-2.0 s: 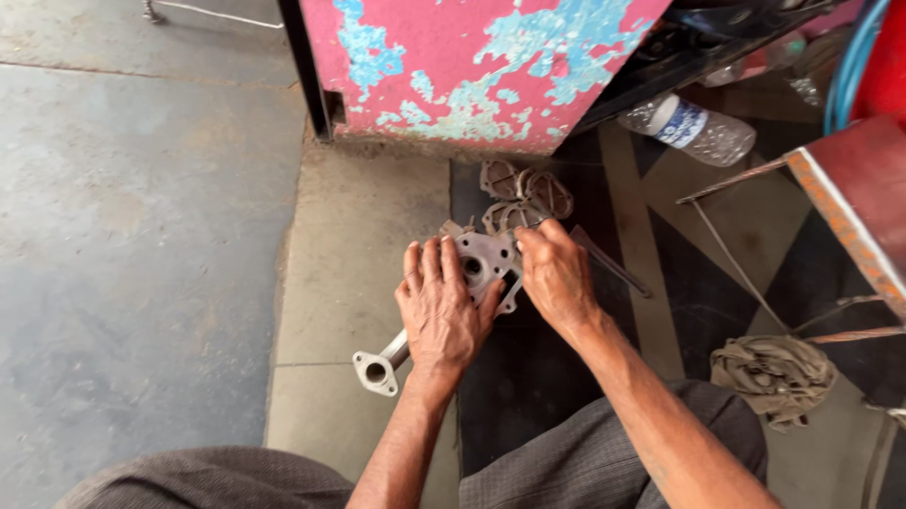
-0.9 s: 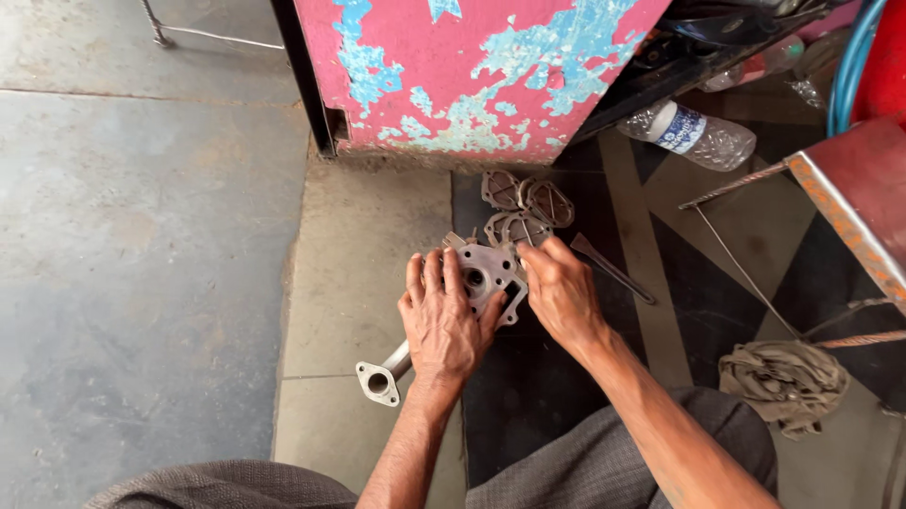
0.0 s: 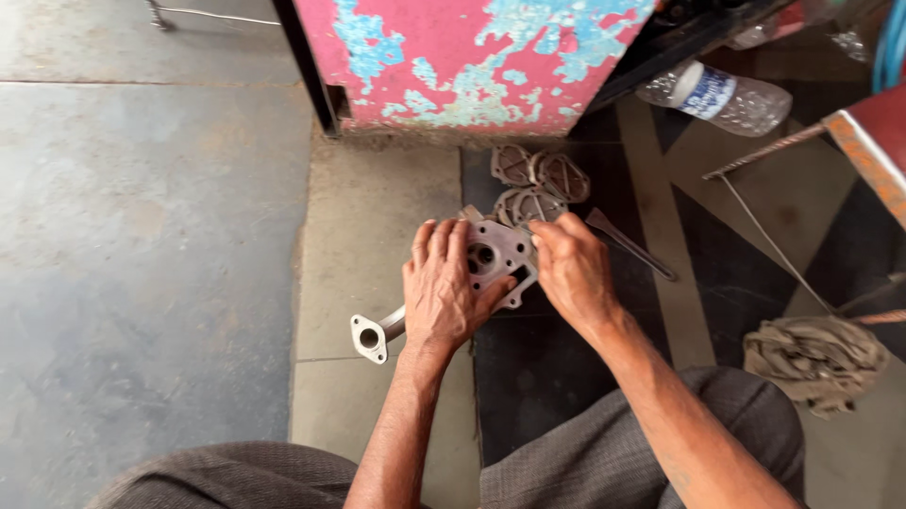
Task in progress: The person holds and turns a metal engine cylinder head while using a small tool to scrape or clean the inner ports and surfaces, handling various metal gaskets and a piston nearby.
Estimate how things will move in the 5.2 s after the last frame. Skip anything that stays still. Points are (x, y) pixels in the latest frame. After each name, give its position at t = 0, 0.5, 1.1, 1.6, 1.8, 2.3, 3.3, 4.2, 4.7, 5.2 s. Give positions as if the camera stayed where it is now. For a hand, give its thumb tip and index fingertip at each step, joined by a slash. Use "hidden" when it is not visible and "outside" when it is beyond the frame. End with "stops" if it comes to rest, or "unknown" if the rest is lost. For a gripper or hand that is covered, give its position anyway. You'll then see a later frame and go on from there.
metal cylinder head with intake pipe: (476, 263) (469, 265) (482, 263) (488, 255) (495, 252) (506, 255) (516, 259) (549, 238) (704, 307) (704, 307)
small thin scraper blade: (529, 232) (536, 225) (533, 239) (533, 238) (535, 236) (539, 235) hidden (551, 281) stops
left hand: (510, 285)/(461, 223) (531, 297)/(469, 223) (527, 293)/(473, 222) (526, 293)/(476, 222) (527, 293)/(477, 223) (528, 296)/(478, 223) (529, 297)/(480, 222) (534, 269)/(485, 195) (492, 301)/(457, 234) (427, 450)/(400, 425)
right hand: (538, 240)/(532, 225) (542, 233)/(541, 214) (542, 248)/(541, 233) (536, 246)/(535, 231) (537, 245)/(535, 229) (537, 246)/(536, 231) (626, 282)/(640, 261) (541, 252)/(540, 220) (584, 275)/(594, 238) (563, 392)/(564, 378)

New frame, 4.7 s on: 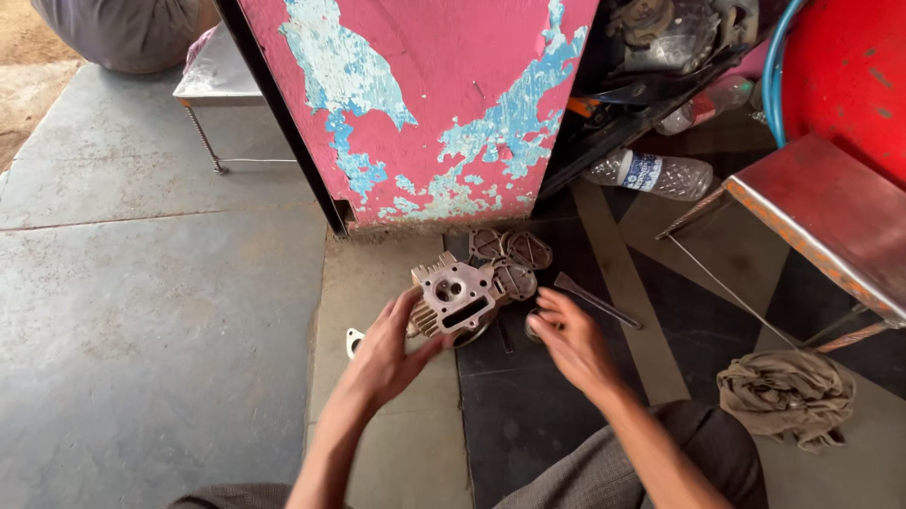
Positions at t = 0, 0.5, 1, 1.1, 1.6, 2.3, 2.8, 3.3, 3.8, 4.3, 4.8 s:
metal cylinder head with intake pipe: (450, 300) (450, 300) (450, 300) (450, 300) (478, 423) (423, 289) (423, 289) (423, 289) (423, 289) (423, 289) (436, 305)
left hand: (445, 344)/(418, 294) (413, 488)/(391, 467) (277, 455)/(237, 425) (316, 449)/(283, 414) (483, 460)/(442, 396) (424, 421)/(392, 321) (284, 267)/(244, 206) (292, 255)/(249, 205) (294, 232)/(248, 184) (299, 224)/(251, 175) (461, 361)/(420, 273)
right hand: (534, 321)/(544, 291) (539, 433)/(543, 422) (561, 405)/(576, 396) (519, 401)/(538, 397) (530, 425)/(524, 368) (628, 309)/(648, 254) (522, 163)/(546, 135) (494, 140)/(515, 116) (476, 115)/(494, 92) (482, 118)/(499, 96) (443, 302)/(452, 264)

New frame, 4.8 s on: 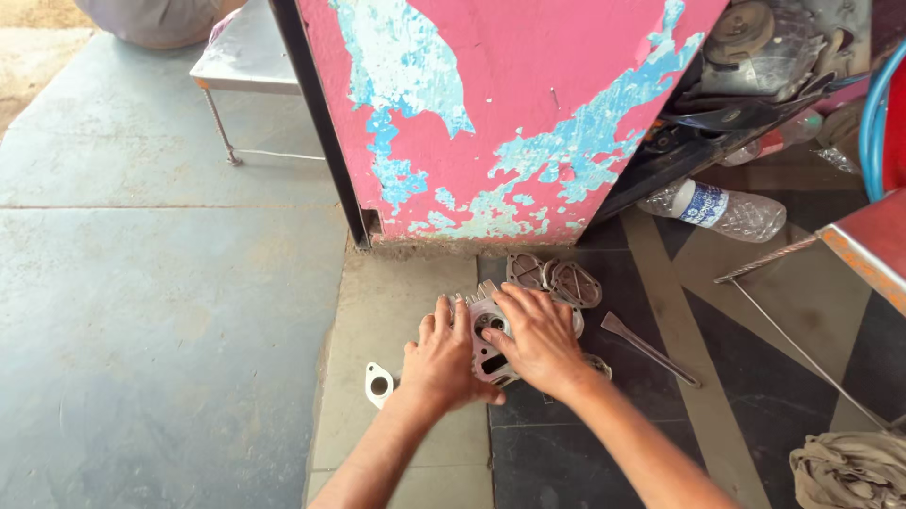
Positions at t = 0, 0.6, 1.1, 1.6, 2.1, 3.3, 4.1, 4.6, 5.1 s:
metal cylinder head with intake pipe: (484, 339) (482, 339) (483, 340) (496, 346) stops
small thin scraper blade: (540, 370) (540, 370) (540, 370) (540, 370) (540, 370) (540, 370) hidden hidden (587, 359)
left hand: (501, 402)/(459, 296) (500, 405)/(456, 298) (499, 394)/(460, 295) (508, 407)/(466, 298) (513, 412)/(471, 298) (514, 416)/(474, 299) (522, 413)/(474, 296) stops
right hand: (484, 331)/(495, 289) (486, 337)/(500, 295) (489, 335)/(502, 296) (495, 339)/(510, 302) (526, 331)/(540, 300) (603, 365)/(613, 348) (538, 404)/(551, 390) (545, 404)/(554, 406) (599, 366)/(598, 378)

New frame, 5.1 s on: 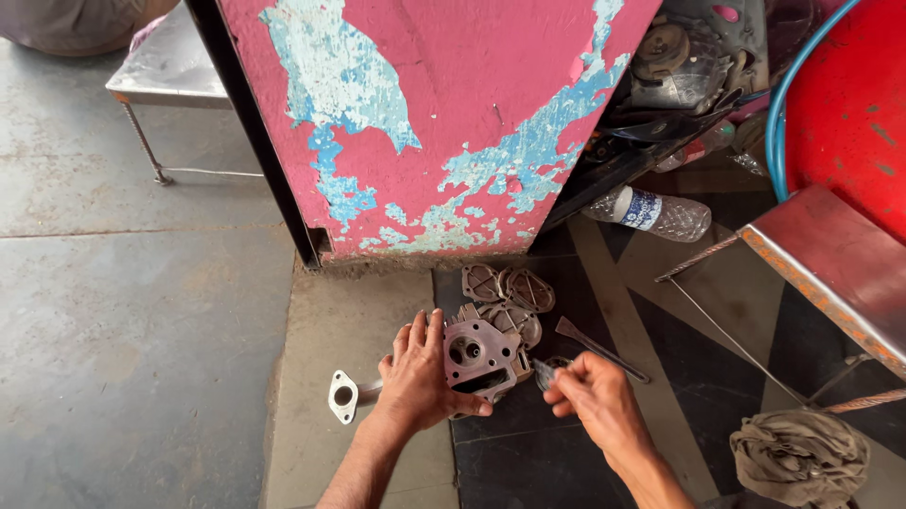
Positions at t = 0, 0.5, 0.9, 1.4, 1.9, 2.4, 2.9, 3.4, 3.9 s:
small thin scraper blade: (545, 372) (535, 345) (529, 351) (533, 362) (530, 361) (534, 361) (539, 365) (543, 368) (522, 332)
left hand: (486, 423)/(433, 310) (505, 410)/(449, 319) (495, 416)/(449, 314) (503, 417)/(453, 312) (691, 489)/(651, 436) (700, 499)/(673, 453) (619, 396)/(599, 370) (466, 436)/(439, 323) (437, 406)/(424, 307)
right hand: (558, 371)/(558, 382) (548, 360)/(540, 340) (542, 354)/(533, 344) (530, 371)/(530, 354) (538, 372)/(543, 355) (534, 375)/(534, 357) (541, 383)/(541, 361) (541, 381)/(543, 360) (523, 343)/(522, 331)

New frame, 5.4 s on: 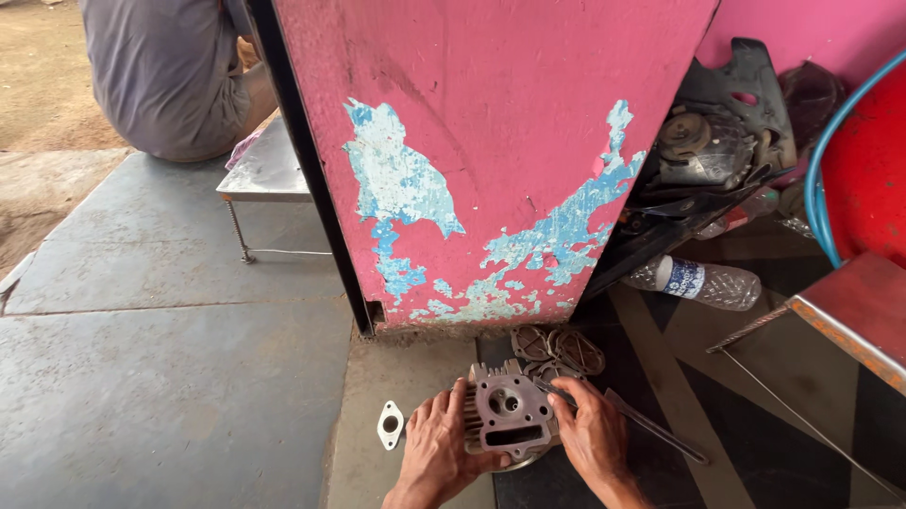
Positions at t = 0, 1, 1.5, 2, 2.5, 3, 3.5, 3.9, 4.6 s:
small thin scraper blade: (549, 387) (557, 411) (549, 400) (551, 403) (546, 402) stops
left hand: (506, 468)/(457, 378) (534, 463)/(450, 389) (530, 461)/(450, 385) (526, 458)/(447, 384) (526, 457)/(446, 382) (525, 460)/(447, 385) (524, 460)/(446, 383) (528, 448)/(448, 379) (525, 452)/(448, 380)
right hand: (551, 396)/(556, 381) (566, 422)/(563, 403) (558, 413)/(558, 397) (560, 414)/(558, 399) (556, 417)/(554, 399) stops

